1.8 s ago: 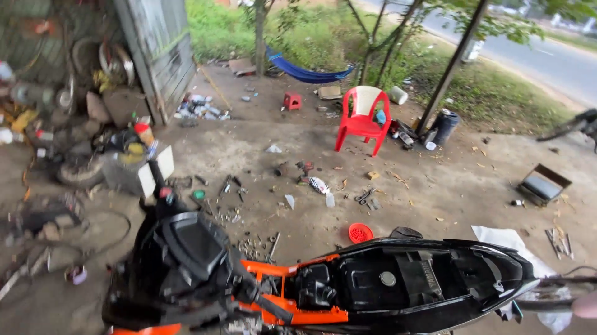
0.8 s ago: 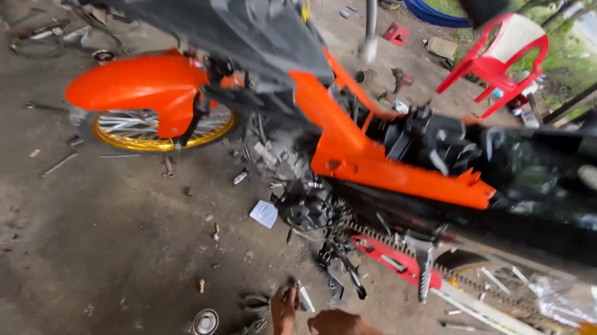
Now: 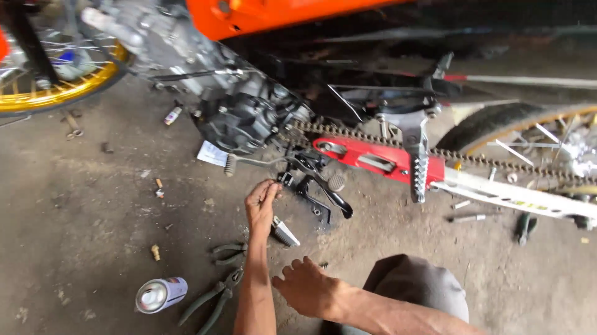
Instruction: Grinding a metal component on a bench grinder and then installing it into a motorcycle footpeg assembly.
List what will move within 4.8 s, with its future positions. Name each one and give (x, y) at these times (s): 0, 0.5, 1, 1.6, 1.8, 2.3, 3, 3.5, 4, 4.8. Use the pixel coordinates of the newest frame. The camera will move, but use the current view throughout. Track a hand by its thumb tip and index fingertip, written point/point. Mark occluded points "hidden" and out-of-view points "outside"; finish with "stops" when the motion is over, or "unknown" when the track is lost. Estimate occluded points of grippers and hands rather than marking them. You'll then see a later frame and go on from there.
small flat metal washer plate: hidden hidden hidden hidden hidden hidden (264, 185) (262, 182) (249, 205) (270, 182)
left hand: (273, 187)/(277, 181) (279, 182)/(281, 178) (278, 182)/(279, 179) (272, 183)/(274, 179) (272, 185)/(272, 180) (271, 186)/(271, 180) (260, 190)/(263, 184) (258, 189)/(261, 184) (246, 211)/(246, 205) (269, 187)/(270, 182)
right hand: (289, 297)/(280, 282) (290, 311)/(280, 291) (301, 252)/(300, 248) (283, 187)/(280, 180) (278, 185)/(274, 177) (278, 184)/(270, 177) (312, 217)/(310, 202) outside/(305, 332) (290, 267)/(281, 253) (284, 246)/(280, 234)

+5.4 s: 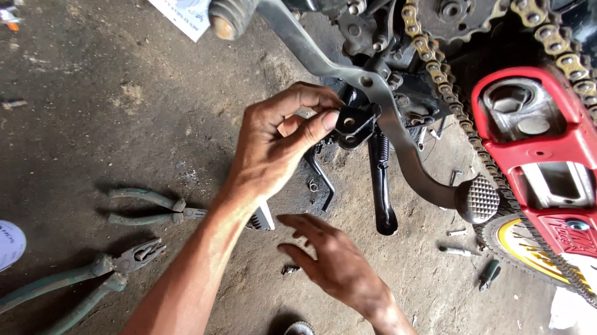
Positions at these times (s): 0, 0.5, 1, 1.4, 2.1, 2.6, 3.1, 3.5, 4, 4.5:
left hand: (334, 120)/(339, 107) (336, 123)/(339, 111) (316, 119)/(321, 106) (227, 171)/(246, 174) (318, 123)/(324, 110) (323, 116)/(325, 104) (322, 117)/(324, 108) (331, 122)/(330, 113) stops
right hand: (280, 248)/(276, 217) (368, 138)/(378, 115) (355, 124)/(347, 95) (354, 129)/(347, 98) (355, 131)/(348, 106) (387, 150)/(374, 103) (289, 328)/(285, 300) (284, 330)/(274, 303) outside/(268, 311) outside/(253, 309)

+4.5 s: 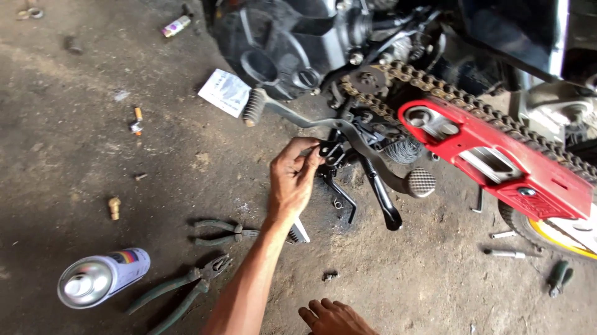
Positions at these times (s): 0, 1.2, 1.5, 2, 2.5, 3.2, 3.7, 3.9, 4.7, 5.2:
large green-handled combination pliers: (191, 284) (191, 284) (191, 284) (191, 284) (191, 284) (191, 284) (191, 284) (191, 284) (192, 298) (179, 305)
small flat metal washer plate: hidden hidden hidden hidden hidden hidden (315, 165) (261, 244) (233, 271) (235, 268)
left hand: (319, 152)/(320, 145) (311, 150)/(317, 145) (321, 154)/(324, 146) (319, 154)/(322, 145) (322, 156)/(323, 145) (319, 155)/(320, 145) (302, 167)/(303, 169) (261, 241)/(263, 247) (187, 334)/(171, 305) (182, 324)/(167, 318)
right hand: outside/(301, 310) (308, 318)/(300, 293) (306, 323)/(299, 303) (293, 333)/(295, 309) (304, 325)/(297, 308) (292, 328)/(295, 310) (300, 319)/(294, 291) (287, 289)/(281, 266) (249, 268)/(248, 260) (249, 268)/(249, 261)

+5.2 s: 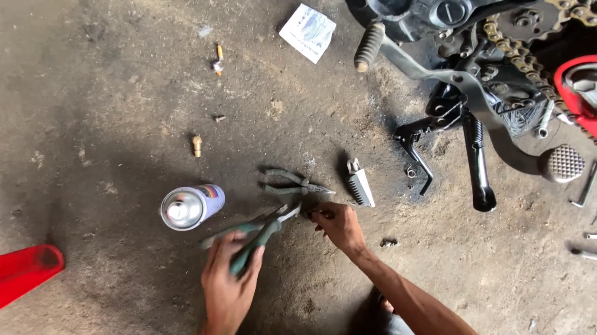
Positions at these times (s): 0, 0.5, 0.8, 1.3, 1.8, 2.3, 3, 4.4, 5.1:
large green-handled combination pliers: (257, 235) (217, 293) (197, 299) (173, 325) (155, 331) (214, 269) (253, 264) (251, 267) (214, 288)
small flat metal washer plate: (312, 213) (276, 223) (237, 230) hidden hidden hidden (297, 208) (297, 208) (269, 213)
left hand: (261, 252)/(249, 244) (236, 314)/(231, 314) (213, 318)/(201, 302) (202, 334)/(163, 313) outside/(159, 312) (222, 276)/(217, 264) (266, 262)/(264, 260) (246, 311)/(245, 310) (205, 306)/(198, 287)
right hand: (314, 215)/(313, 209) (294, 219)/(291, 219) (254, 207)/(252, 216) (200, 254)/(201, 259) (252, 228)/(251, 229) (291, 217)/(293, 213) (347, 211)/(342, 213) (339, 216)/(335, 213) (273, 220)/(272, 215)

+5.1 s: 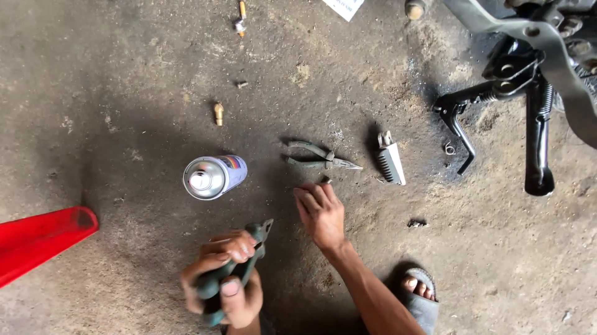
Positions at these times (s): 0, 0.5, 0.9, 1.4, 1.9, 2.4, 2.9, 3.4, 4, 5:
large green-handled combination pliers: (238, 265) (281, 236) (274, 244) (275, 244) (251, 237) (238, 233) stops
small flat metal washer plate: (295, 189) (294, 188) (294, 188) (294, 188) (357, 160) (460, 115) (485, 76) hidden hidden hidden
left hand: (228, 284)/(222, 263) (270, 274)/(280, 276) (292, 234)/(297, 228) (293, 240)/(285, 224) (279, 243)/(256, 214) (445, 122)/(450, 108) (476, 78)/(484, 65) (480, 77)/(488, 66) (485, 73)/(491, 61) (485, 71)/(493, 56)
right hand: (297, 196)/(296, 190) (334, 196)/(338, 182) (379, 190)/(382, 177) (360, 188)/(361, 176) (292, 198)/(294, 191) (458, 124)/(463, 118) (440, 153)/(449, 144) (460, 158)/(473, 147) (540, 103)/(559, 79) (463, 139)/(477, 119)

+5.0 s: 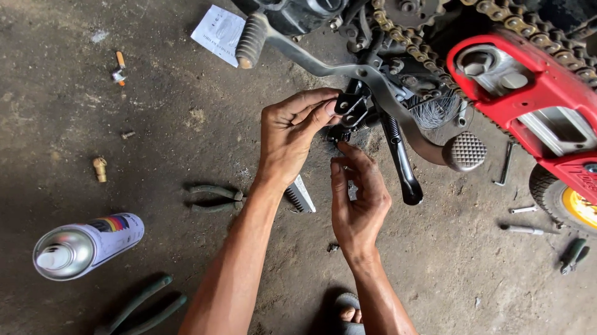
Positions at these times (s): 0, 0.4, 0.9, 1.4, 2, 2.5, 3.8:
small flat metal washer plate: hidden hidden (329, 106) (325, 103) (320, 101) (311, 109) (320, 105)
left hand: (337, 105)/(340, 93) (337, 105)/(338, 92) (337, 107)/(338, 95) (332, 109)/(334, 96) (334, 109)/(332, 97) (318, 113)/(319, 99) (333, 109)/(333, 95)
right hand: (337, 165)/(343, 147) (322, 177)/(329, 160) (313, 190)/(317, 172) (304, 199)/(307, 181) (303, 201)/(307, 182) (305, 202)/(309, 183) (308, 203)/(312, 184)

